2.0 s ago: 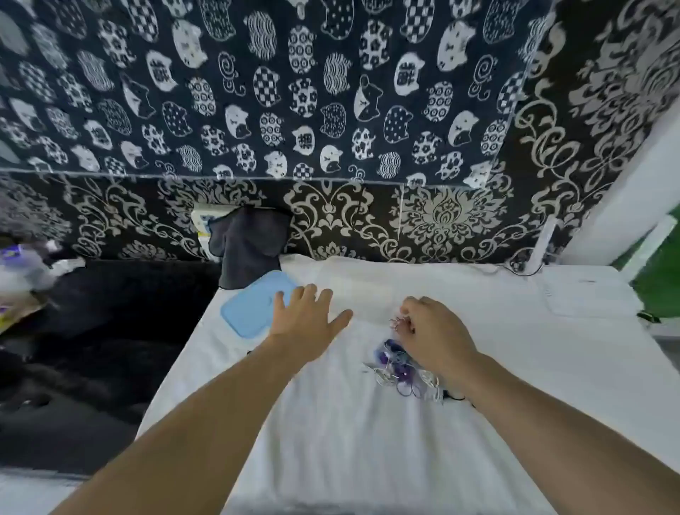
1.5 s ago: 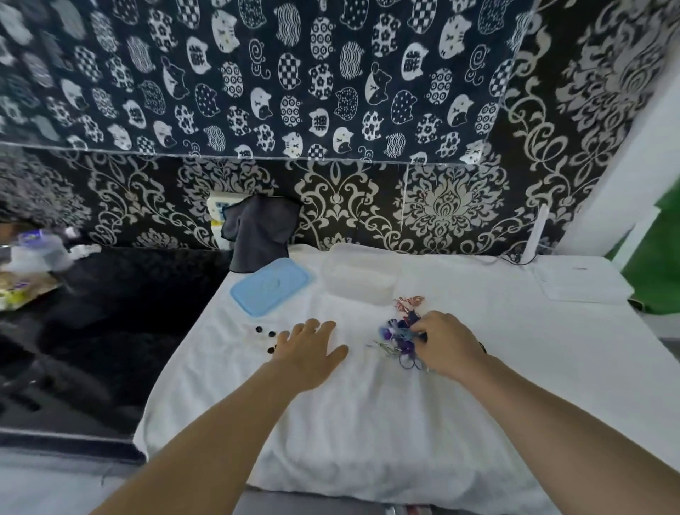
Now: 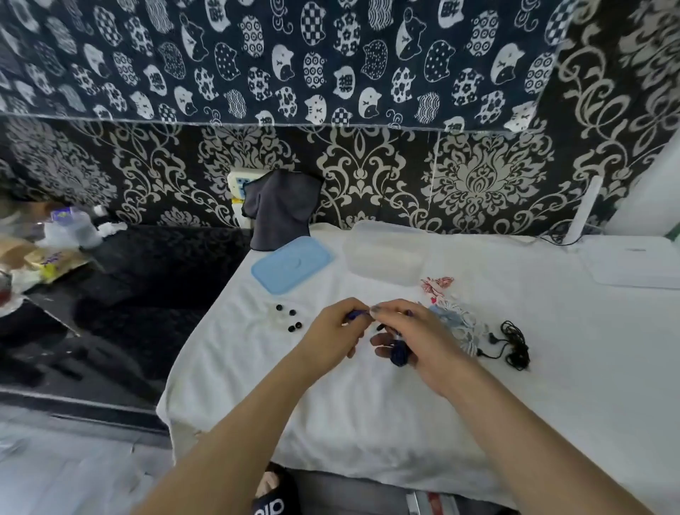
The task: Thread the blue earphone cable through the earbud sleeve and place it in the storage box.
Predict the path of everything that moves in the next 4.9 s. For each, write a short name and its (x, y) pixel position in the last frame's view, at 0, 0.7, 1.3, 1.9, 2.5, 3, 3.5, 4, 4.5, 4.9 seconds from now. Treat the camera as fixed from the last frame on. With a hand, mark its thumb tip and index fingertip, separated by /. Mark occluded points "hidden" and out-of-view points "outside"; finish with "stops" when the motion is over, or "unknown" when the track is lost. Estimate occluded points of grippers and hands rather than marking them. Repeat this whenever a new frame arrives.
blue earphones: (397, 348) (354, 304) (358, 317) (363, 311) (377, 323) (369, 318) (370, 316) (376, 316) (379, 310) (381, 303)
black earbud sleeve: (299, 325) (298, 321) (297, 317) (327, 310) (336, 293) (337, 291) (339, 288) (339, 281) (342, 276) (343, 267)
left hand: (366, 315)/(371, 326) (336, 304)/(326, 312) (295, 330)/(298, 323) (328, 319)/(321, 319) (342, 304)/(337, 298) (342, 304)/(340, 300) (342, 302)/(341, 296) (341, 295)/(343, 292) (345, 290)/(347, 286) (346, 283)/(347, 276)
right hand: (372, 312)/(369, 313) (338, 301)/(334, 297) (349, 319)/(344, 309) (354, 308)/(345, 309) (354, 290)/(348, 294) (354, 287)/(354, 292) (353, 290)/(349, 292) (354, 287)/(350, 290) (355, 282)/(355, 291) (356, 276)/(356, 278)

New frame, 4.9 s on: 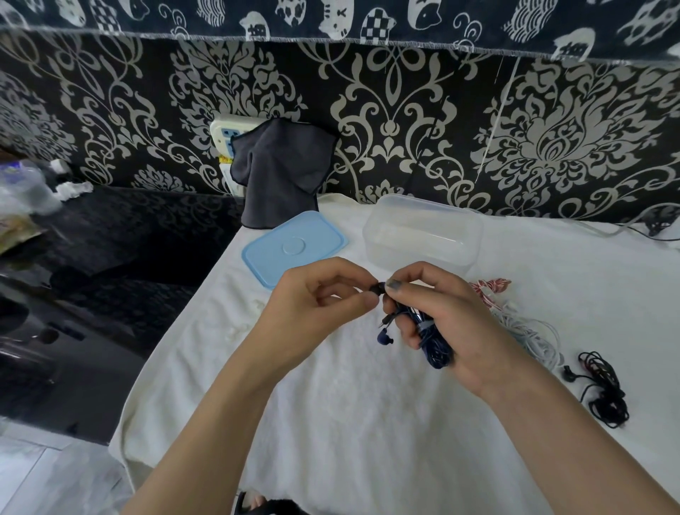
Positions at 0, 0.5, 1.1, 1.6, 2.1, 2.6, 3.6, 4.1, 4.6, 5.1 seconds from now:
blue earphones: (429, 338) (430, 340) (419, 340) (413, 338) (422, 327) (419, 335) (407, 359) (404, 356) (407, 358) (407, 350)
black earbud sleeve: (377, 289) (378, 291) (375, 287) (379, 279) (384, 271) (388, 273) hidden hidden hidden hidden
black earbud sleeve: hidden hidden hidden hidden hidden hidden (291, 342) (316, 328) (346, 312) (351, 305)
left hand: (372, 298)/(375, 290) (372, 301)/(374, 291) (368, 291)/(367, 291) (366, 283)/(371, 289) (385, 338)/(392, 325) (364, 296)/(349, 295) (285, 320)/(301, 310) (295, 338)/(297, 338) (357, 319)/(350, 313) (353, 315)/(353, 308)
right hand: (389, 287)/(390, 292) (387, 288)/(392, 299) (381, 286)/(383, 299) (380, 286)/(381, 299) (390, 276)/(385, 280) (402, 282)/(386, 260) (366, 295)/(361, 308) (360, 303)/(362, 314) (367, 297)/(359, 301) (368, 297)/(364, 302)

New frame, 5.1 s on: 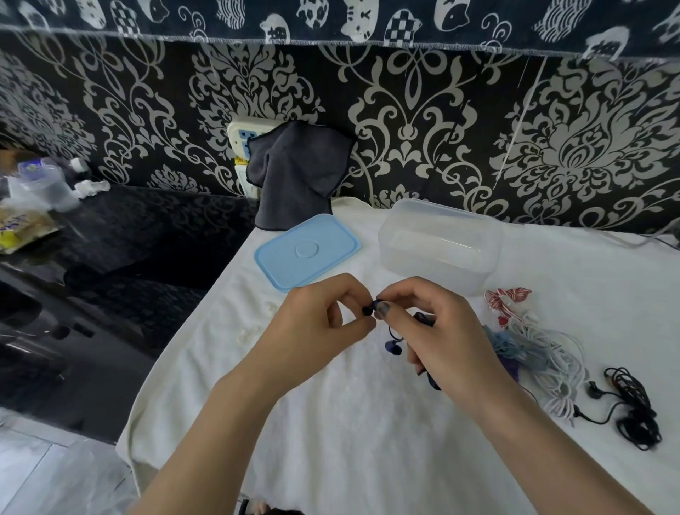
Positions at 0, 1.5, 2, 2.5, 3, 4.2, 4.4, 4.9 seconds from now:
blue earphones: (425, 359) (434, 366) (445, 359) (447, 357) (446, 355) (447, 351) (445, 353) (433, 355)
black earbud sleeve: (368, 310) (376, 311) (383, 307) (385, 298) (387, 293) (393, 286) stops
left hand: (368, 320)/(369, 313) (373, 320)/(367, 316) (375, 316)/(378, 309) (377, 308)/(381, 298) (380, 295)/(383, 294) (386, 289)/(391, 286) (382, 287)/(392, 292) (386, 289)/(382, 290)
right hand: (385, 302)/(382, 307) (392, 304)/(382, 313) (396, 301)/(386, 312) (395, 296)/(390, 311) (396, 290)/(390, 305) (401, 282)/(410, 296) (398, 283)/(409, 301) (398, 284)/(406, 302)

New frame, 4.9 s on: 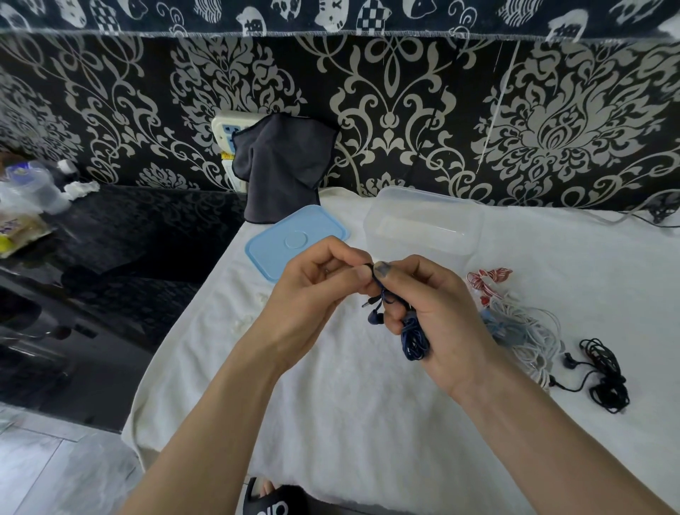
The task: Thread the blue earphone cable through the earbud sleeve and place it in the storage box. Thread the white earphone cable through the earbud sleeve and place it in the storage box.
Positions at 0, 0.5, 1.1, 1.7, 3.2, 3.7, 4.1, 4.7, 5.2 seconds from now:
blue earphones: (411, 333) (410, 333) (416, 334) (420, 336) (404, 219) (376, 238) (385, 237) stops
white earphones: hidden hidden hidden hidden (451, 342) (451, 342) (451, 342) (417, 303) (419, 274)
left hand: (367, 274)/(362, 275) (362, 270)/(354, 260) (376, 269)/(368, 273) (378, 274)/(364, 274) (379, 254)/(370, 251) (379, 254)/(371, 243) (376, 262)/(371, 253) (379, 318)/(399, 295) (386, 291)/(402, 303)
right hand: (378, 269)/(385, 286) (373, 268)/(379, 289) (387, 264)/(387, 282) (384, 264)/(386, 282) (393, 195)/(392, 200) (373, 207)/(371, 221) (428, 288)/(418, 273) (416, 307)/(412, 300) (425, 262)/(419, 247)

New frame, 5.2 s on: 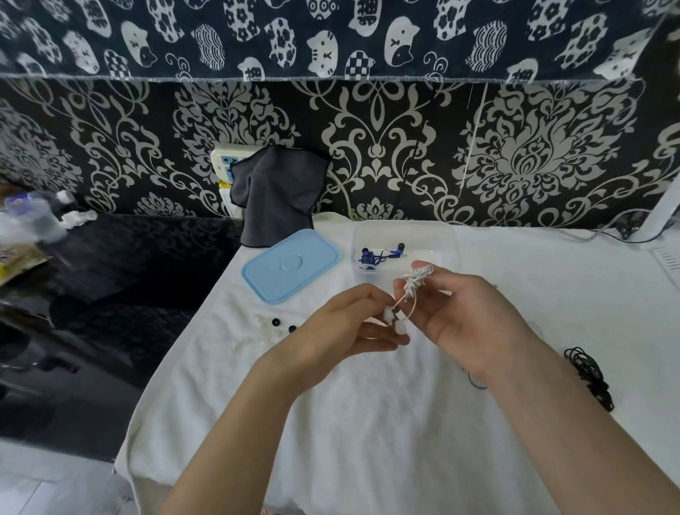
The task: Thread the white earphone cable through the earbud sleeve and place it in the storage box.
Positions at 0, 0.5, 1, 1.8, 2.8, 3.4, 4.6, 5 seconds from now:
white earphones: (409, 289) (397, 314) (360, 337) (330, 326) (349, 340) (373, 343) (396, 305) (397, 305)
white earbud sleeve: hidden hidden hidden hidden (260, 348) (323, 370) (355, 316) (355, 310)
left hand: (379, 306)/(394, 317) (366, 306)/(376, 313) (349, 292)/(354, 305) (256, 365)/(254, 349) (252, 352)/(261, 348) (314, 373)/(321, 369) (348, 315)/(348, 313) (346, 324)/(351, 312)
right hand: (414, 277)/(408, 264) (392, 290)/(390, 281) (344, 290)/(344, 322) (332, 327)/(320, 333) (342, 346)/(330, 349) (361, 353)/(359, 355) (368, 307)/(364, 304) (371, 304)/(367, 303)

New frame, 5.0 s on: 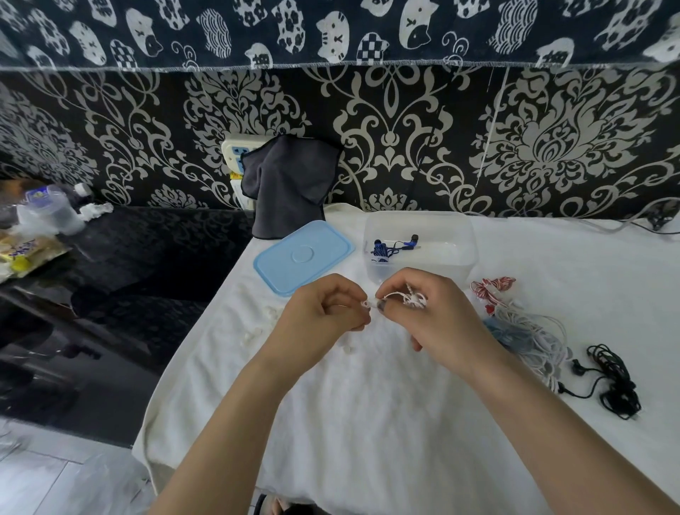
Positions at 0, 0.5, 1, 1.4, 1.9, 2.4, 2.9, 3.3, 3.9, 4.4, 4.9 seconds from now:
white earphones: (410, 299) (405, 304) (401, 308) (404, 304) (405, 299) (405, 297) (402, 312) (407, 301) (402, 306) stops
white earbud sleeve: (367, 304) (365, 306) (366, 308) (365, 306) (361, 300) (362, 297) (378, 325) hidden hidden hidden hidden
white earbud sleeve: (350, 349) (350, 349) (350, 349) (350, 349) (350, 349) (350, 349) (354, 336) (358, 326) (363, 310) stops
left hand: (358, 318)/(363, 306) (352, 318)/(362, 305) (354, 313)/(364, 304) (351, 311)/(364, 304) (355, 312)/(359, 295) (347, 305)/(350, 279) (340, 350)/(343, 352) (359, 314)/(359, 311) (363, 318)/(362, 310) (352, 316)/(360, 312) (352, 315)/(362, 303)
right hand: (383, 299)/(379, 298) (375, 303)/(374, 304) (372, 308)/(372, 309) (377, 309)/(375, 307) (371, 305)/(370, 305) (371, 294)/(371, 300) (389, 308)/(386, 311) (382, 302)/(371, 297) (372, 308)/(372, 307) (367, 308)/(368, 308) (371, 306)/(375, 313)

